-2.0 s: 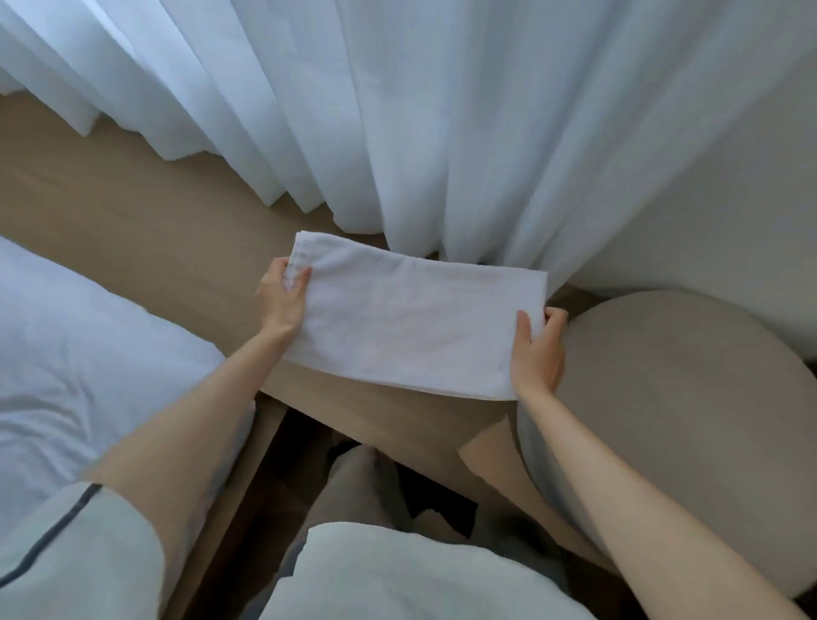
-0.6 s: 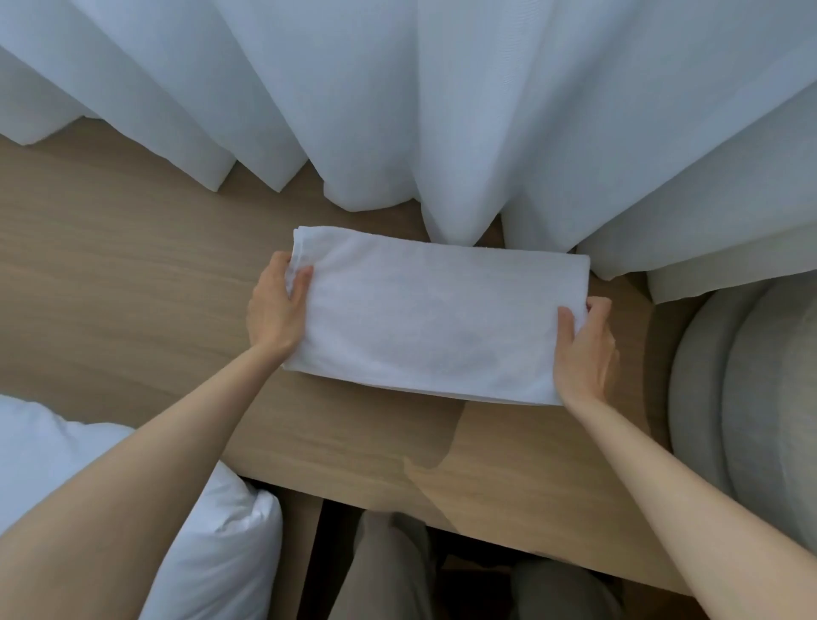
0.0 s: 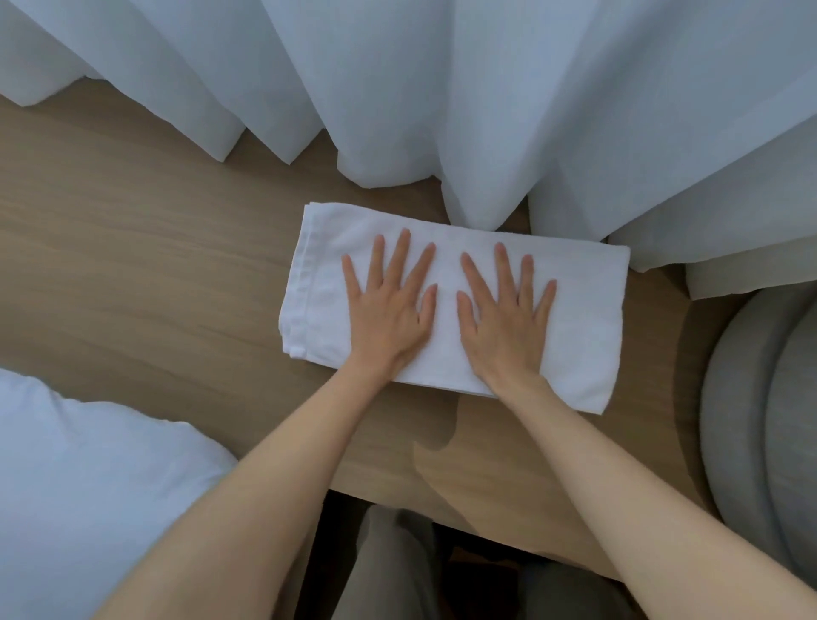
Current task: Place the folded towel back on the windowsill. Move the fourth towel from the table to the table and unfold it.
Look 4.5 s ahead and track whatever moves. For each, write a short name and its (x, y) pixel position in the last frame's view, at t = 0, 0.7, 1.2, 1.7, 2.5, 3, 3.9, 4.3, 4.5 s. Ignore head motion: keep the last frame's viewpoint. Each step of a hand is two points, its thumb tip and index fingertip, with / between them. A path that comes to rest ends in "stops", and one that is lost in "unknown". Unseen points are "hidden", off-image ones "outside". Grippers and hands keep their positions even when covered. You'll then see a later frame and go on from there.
left hand: (428, 287)/(423, 243) (499, 319)/(507, 243) outside unknown
right hand: (464, 295)/(473, 254) (694, 346)/(663, 314) outside unknown

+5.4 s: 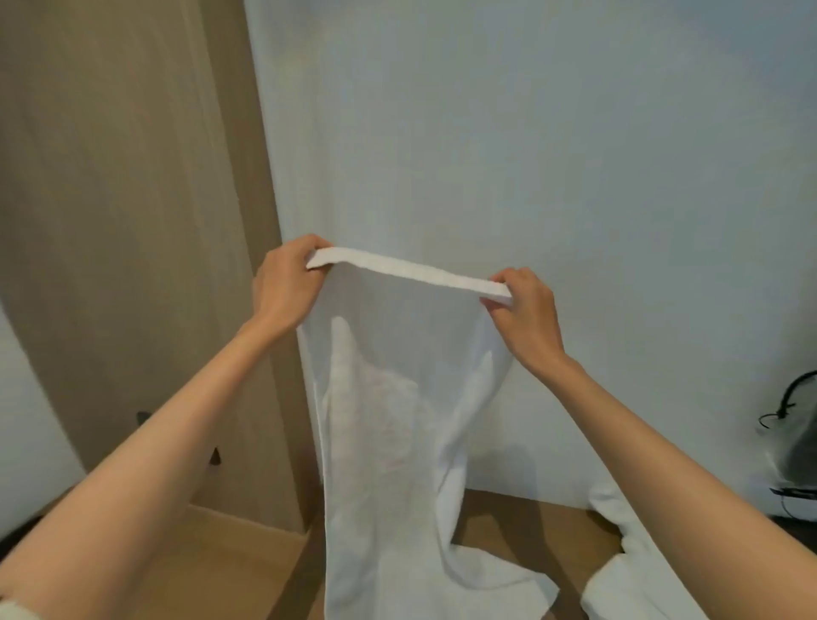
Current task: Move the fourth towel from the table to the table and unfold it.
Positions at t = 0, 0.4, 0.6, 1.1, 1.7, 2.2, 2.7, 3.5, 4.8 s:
white towel: (396, 435) (401, 550) (407, 601) (412, 597) outside outside outside outside outside
left hand: (322, 256)/(331, 248) (329, 421)/(339, 419) (359, 527)/(368, 524) (369, 607)/(362, 601) outside/(346, 615) outside outside outside outside
right hand: (485, 299)/(486, 291) (474, 430)/(464, 427) (458, 507)/(452, 497) outside outside outside outside (553, 563)/(557, 560) outside

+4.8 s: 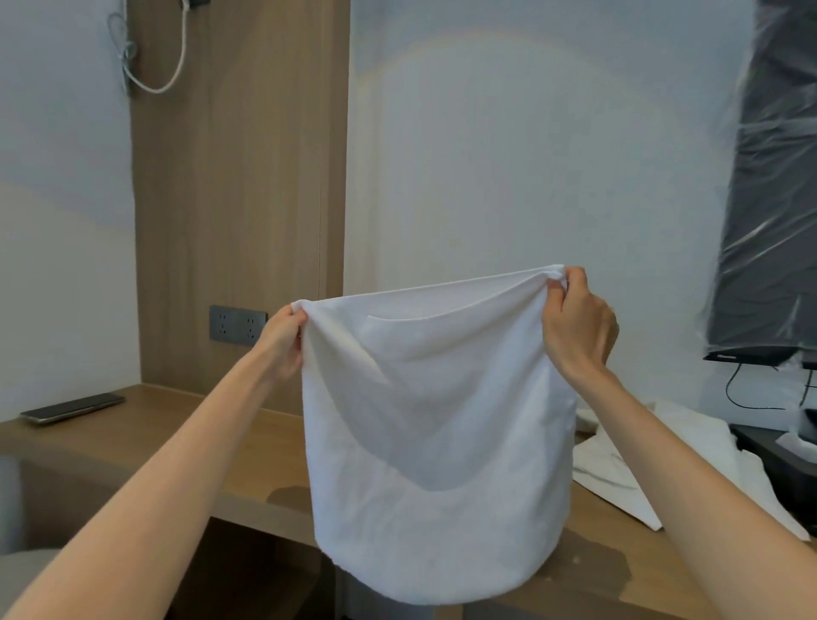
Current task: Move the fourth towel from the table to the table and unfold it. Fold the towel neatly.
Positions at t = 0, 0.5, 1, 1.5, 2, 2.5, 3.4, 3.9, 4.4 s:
white towel: (438, 441) (462, 474) (442, 456) (434, 522) (451, 539) (441, 519) (436, 488) stops
left hand: (306, 310)/(320, 314) (369, 356)/(358, 353) (320, 317)/(298, 341) (309, 340)/(300, 351) (347, 395)/(340, 412) (365, 411)/(360, 421) (424, 425)/(423, 416) (387, 423)/(380, 412) (413, 447)/(404, 432)
right hand: (563, 278)/(560, 281) (577, 314)/(569, 313) (568, 294)/(561, 303) (552, 362)/(549, 368) (556, 416)/(557, 429) (522, 430)/(522, 433) (445, 429)/(442, 418) (475, 426)/(482, 417) (460, 451)/(464, 439)

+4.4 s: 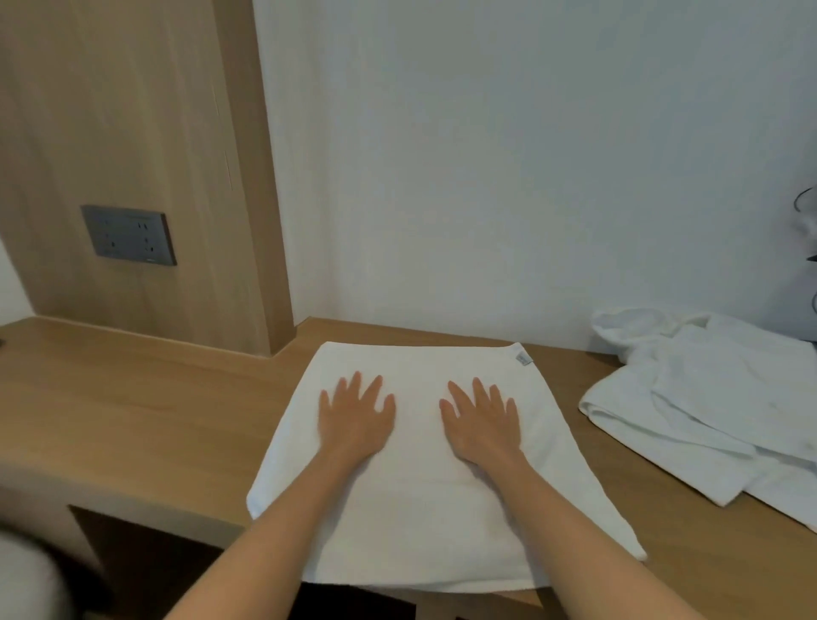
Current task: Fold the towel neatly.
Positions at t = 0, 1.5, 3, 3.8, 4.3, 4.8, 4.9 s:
left hand: (385, 395)/(373, 372) (477, 453)/(464, 420) (227, 594)/(198, 601) (349, 471)/(335, 433) (386, 406)/(384, 370) (347, 402)/(337, 379) (353, 391)/(340, 368)
right hand: (448, 399)/(454, 378) (546, 470)/(534, 426) (322, 500)/(313, 466) (497, 461)/(506, 428) (418, 404)/(415, 379) (474, 398)/(486, 377) (465, 389)/(471, 365)

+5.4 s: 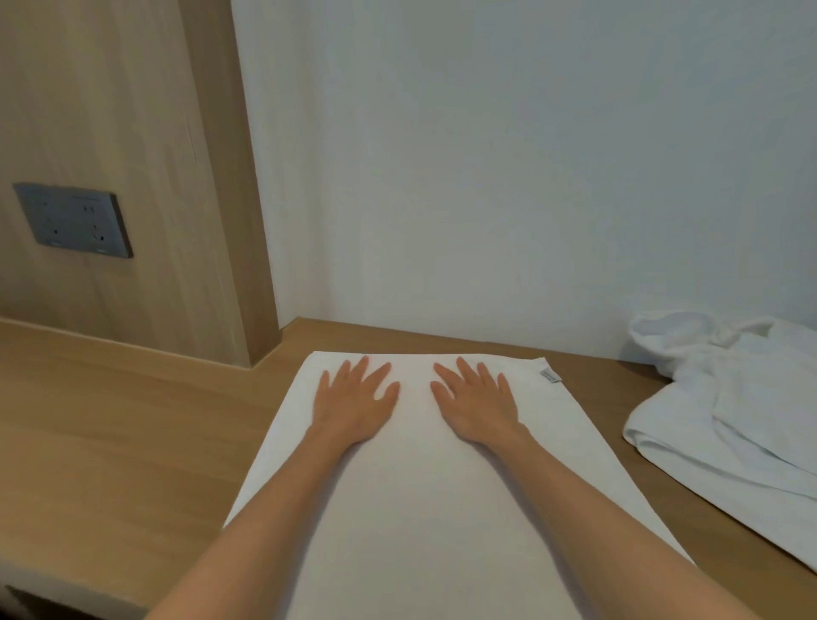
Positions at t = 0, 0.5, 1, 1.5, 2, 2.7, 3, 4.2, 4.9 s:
white towel: (428, 479) (428, 479) (428, 479) (440, 506) (442, 502) (434, 380) (431, 483) (449, 511) (445, 516)
left hand: (392, 383)/(386, 360) (355, 378)/(337, 352) (363, 454)/(348, 418) (259, 475)/(257, 497) (264, 472)/(236, 505) outside/(75, 203) (209, 417)/(216, 372) (248, 480)/(248, 476) (330, 462)/(327, 418)
right hand: (436, 383)/(436, 363) (489, 382)/(494, 361) (498, 457)/(504, 421) (599, 466)/(593, 442) (605, 471)/(610, 472) (793, 256)/(769, 245) (616, 444)/(611, 415) (622, 457)/(631, 444) (517, 456)/(505, 429)

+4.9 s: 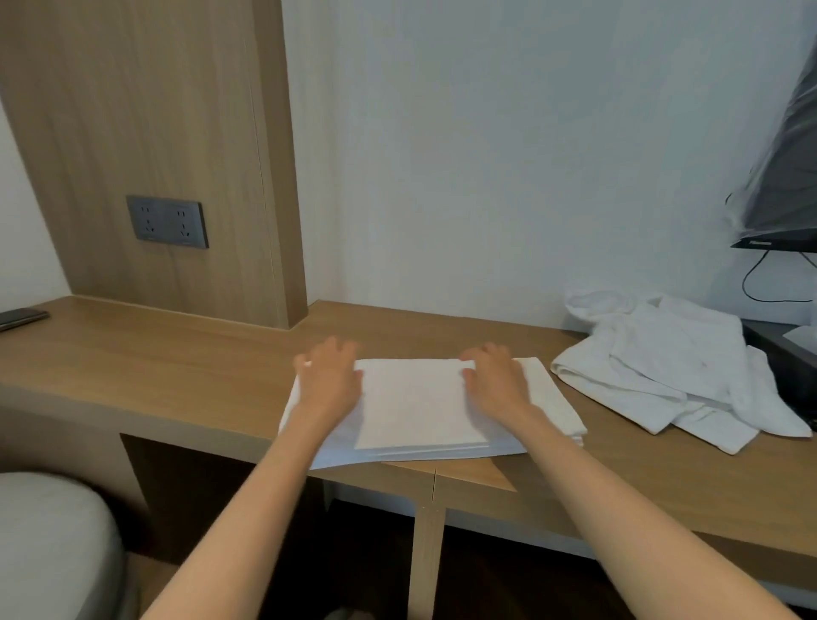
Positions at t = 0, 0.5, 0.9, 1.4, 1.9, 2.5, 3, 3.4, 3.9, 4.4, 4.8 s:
white towel: (428, 407) (428, 407) (428, 407) (426, 409) (416, 403) (420, 389) (421, 392) (421, 392) (415, 390) (399, 368) (384, 316)
left hand: (355, 360)/(352, 339) (385, 380)/(381, 360) (349, 378)/(323, 357) (359, 369)/(361, 354) (362, 413)/(337, 413) (408, 374)/(414, 387) (357, 363)/(351, 346) (335, 358)/(318, 348) (324, 355)/(291, 365) (304, 324)/(296, 333) (286, 270)/(279, 278)
right hand: (468, 363)/(463, 351) (428, 381)/(425, 364) (484, 375)/(493, 358) (437, 384)/(432, 385) (431, 377)/(418, 371) (454, 356)/(437, 349) (495, 380)/(502, 363) (521, 383)/(532, 370) (519, 370)/(536, 383) (493, 329)/(496, 341) (473, 271)/(476, 279)

